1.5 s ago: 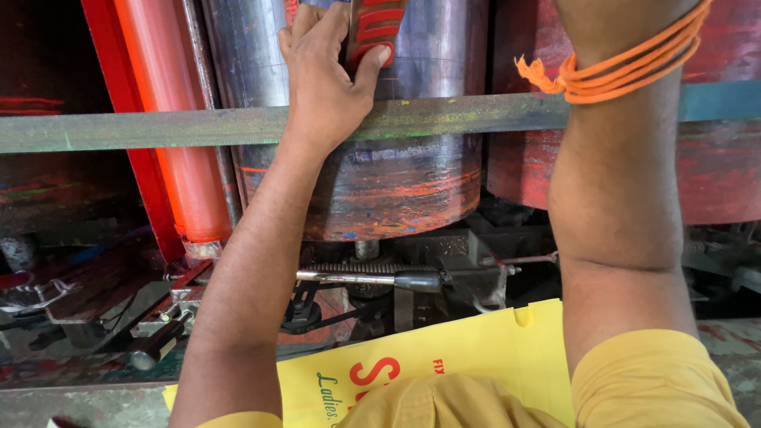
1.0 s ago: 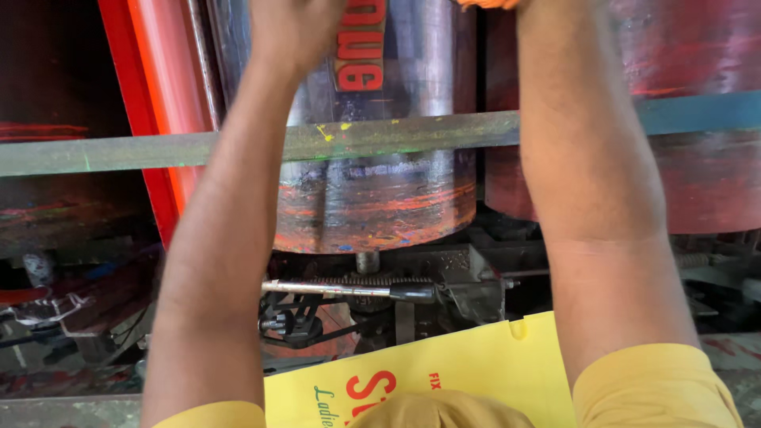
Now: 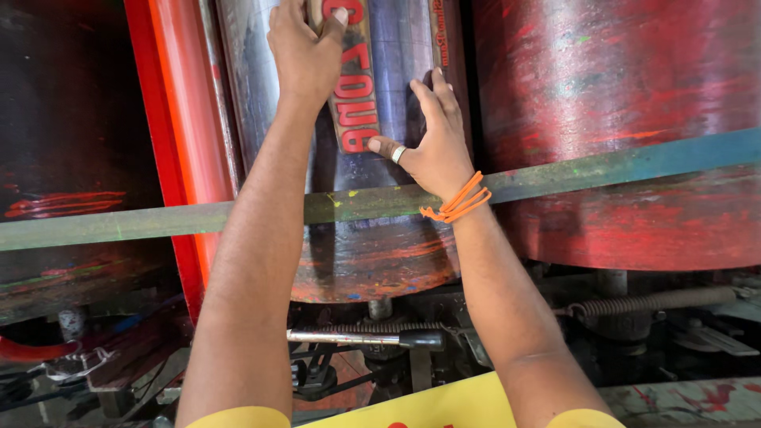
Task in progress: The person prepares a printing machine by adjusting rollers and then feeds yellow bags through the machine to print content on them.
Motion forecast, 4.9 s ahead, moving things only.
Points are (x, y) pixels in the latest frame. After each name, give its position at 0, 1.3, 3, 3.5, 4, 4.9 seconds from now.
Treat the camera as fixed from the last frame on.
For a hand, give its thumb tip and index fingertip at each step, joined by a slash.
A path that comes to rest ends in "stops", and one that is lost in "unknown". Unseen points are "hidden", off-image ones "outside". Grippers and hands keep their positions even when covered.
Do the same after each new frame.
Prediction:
large red Style Zone printing plate: (350, 57) (349, 65) (350, 13) (353, 17) (354, 28) (394, 162)
yellow printed Style Zone bag: (416, 414) (416, 414) (416, 414) (416, 414) (416, 414) outside
left hand: (339, 14)/(317, 3) (338, 12)/(320, 23) unknown
right hand: (371, 149)/(416, 81) (370, 153)/(411, 82) (331, 162)/(346, 78) (335, 164)/(348, 81) (367, 248)/(367, 201) outside/(385, 394)

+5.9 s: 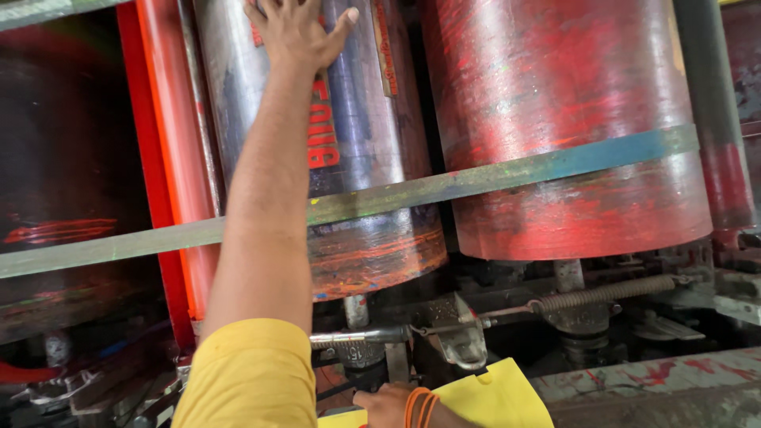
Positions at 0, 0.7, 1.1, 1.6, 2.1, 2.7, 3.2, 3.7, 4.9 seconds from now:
small red text printing plate: (292, 139) (292, 139) (292, 139) (292, 139) (292, 139) hidden hidden hidden (275, 136)
yellow printed Style Zone bag: (458, 410) outside outside outside outside stops
left hand: (353, 21)/outside (398, 140)/(357, 94) (420, 197)/(378, 144) outside/(146, 409) (158, 420)/(143, 407) (260, 108)/(246, 97) unknown
right hand: outside/(365, 408) (341, 410)/(363, 379) (345, 423)/(338, 385) (350, 398)/(354, 357) (367, 316)/(370, 310) (422, 282)/(418, 258) (511, 393)/(520, 373) outside outside/(561, 425)

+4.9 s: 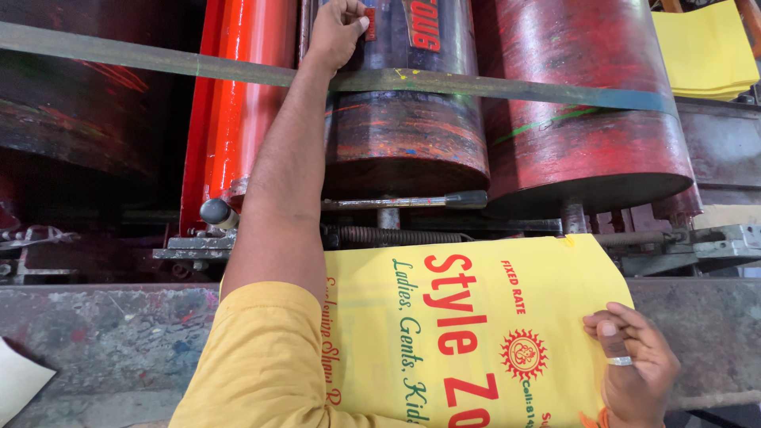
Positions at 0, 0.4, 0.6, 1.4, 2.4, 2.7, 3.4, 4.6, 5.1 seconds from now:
square red sun logo printing plate: hidden hidden hidden hidden hidden hidden outside (512, 339) (502, 317)
left hand: (367, 21)/(365, 17) (366, 24)/(366, 18) (370, 33)/(368, 19) (365, 19)/(368, 4) (387, 51)/(371, 28) (362, 92)/(361, 32) outside (498, 340)/(492, 306) (486, 324)/(486, 285)
right hand: (604, 324)/(608, 311) (602, 322)/(605, 310) (601, 322)/(604, 309) (594, 320)/(596, 304) (581, 310)/(587, 290) (583, 311)/(589, 296) (574, 285)/(586, 275) (542, 355)/(538, 337) (522, 345)/(529, 308)

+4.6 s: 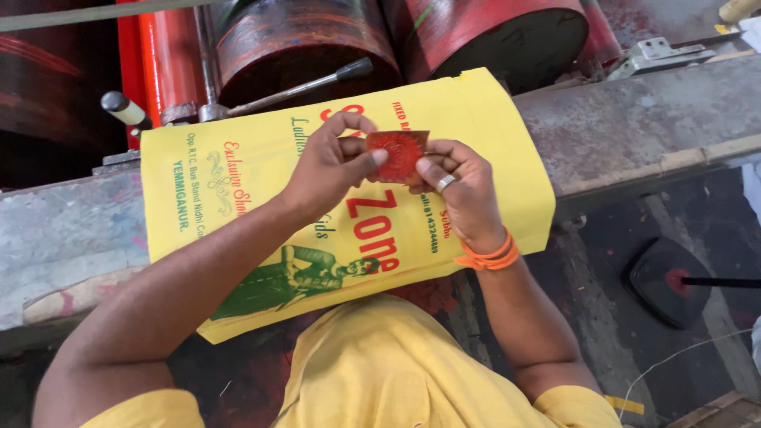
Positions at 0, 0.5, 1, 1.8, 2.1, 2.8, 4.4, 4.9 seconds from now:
square red sun logo printing plate: (397, 157) (392, 149) (377, 152) (377, 103) (318, 6) outside outside hidden
left hand: (382, 158)/(374, 135) (381, 160)/(372, 126) (372, 173)/(368, 134) (376, 121)/(371, 71) (316, 16)/outside outside outside outside
right hand: (424, 163)/(421, 151) (414, 167)/(415, 136) (396, 181)/(402, 132) (403, 146)/(411, 89) (401, 165)/(412, 116) (429, 187)/(438, 163) (423, 173)/(434, 151) (407, 160)/(412, 142)

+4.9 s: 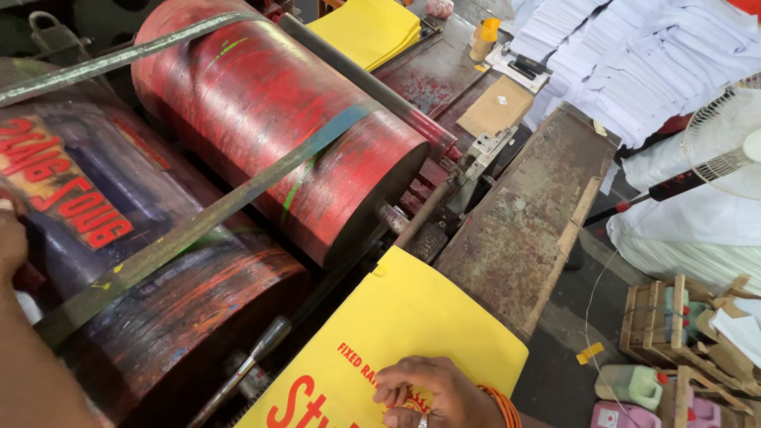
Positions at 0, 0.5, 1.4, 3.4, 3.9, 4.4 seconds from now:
left hand: (40, 200)/(14, 203) (60, 183)/(46, 202) (60, 184)/(22, 188) (90, 219)/(27, 199) unknown

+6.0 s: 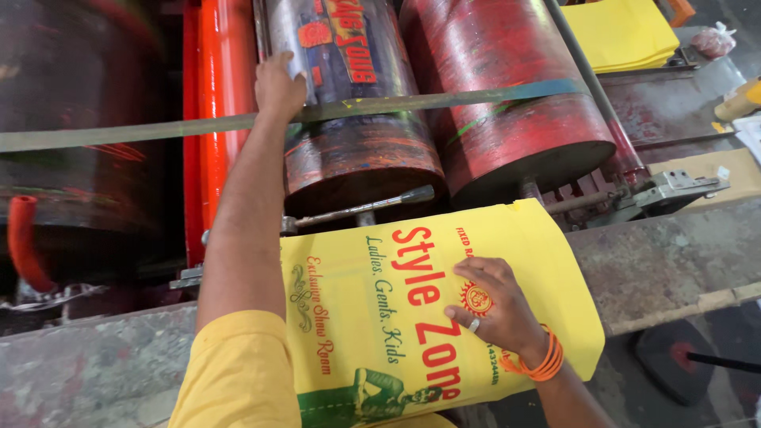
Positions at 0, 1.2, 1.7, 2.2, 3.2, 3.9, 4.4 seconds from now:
left hand: (301, 76)/(290, 56) outside unknown
right hand: (447, 309)/(458, 268) (391, 291)/(395, 281) (400, 288)/(396, 290) (397, 299)/(397, 294) (400, 297)/(398, 294) (402, 295)/(400, 295) (406, 303)/(400, 298)

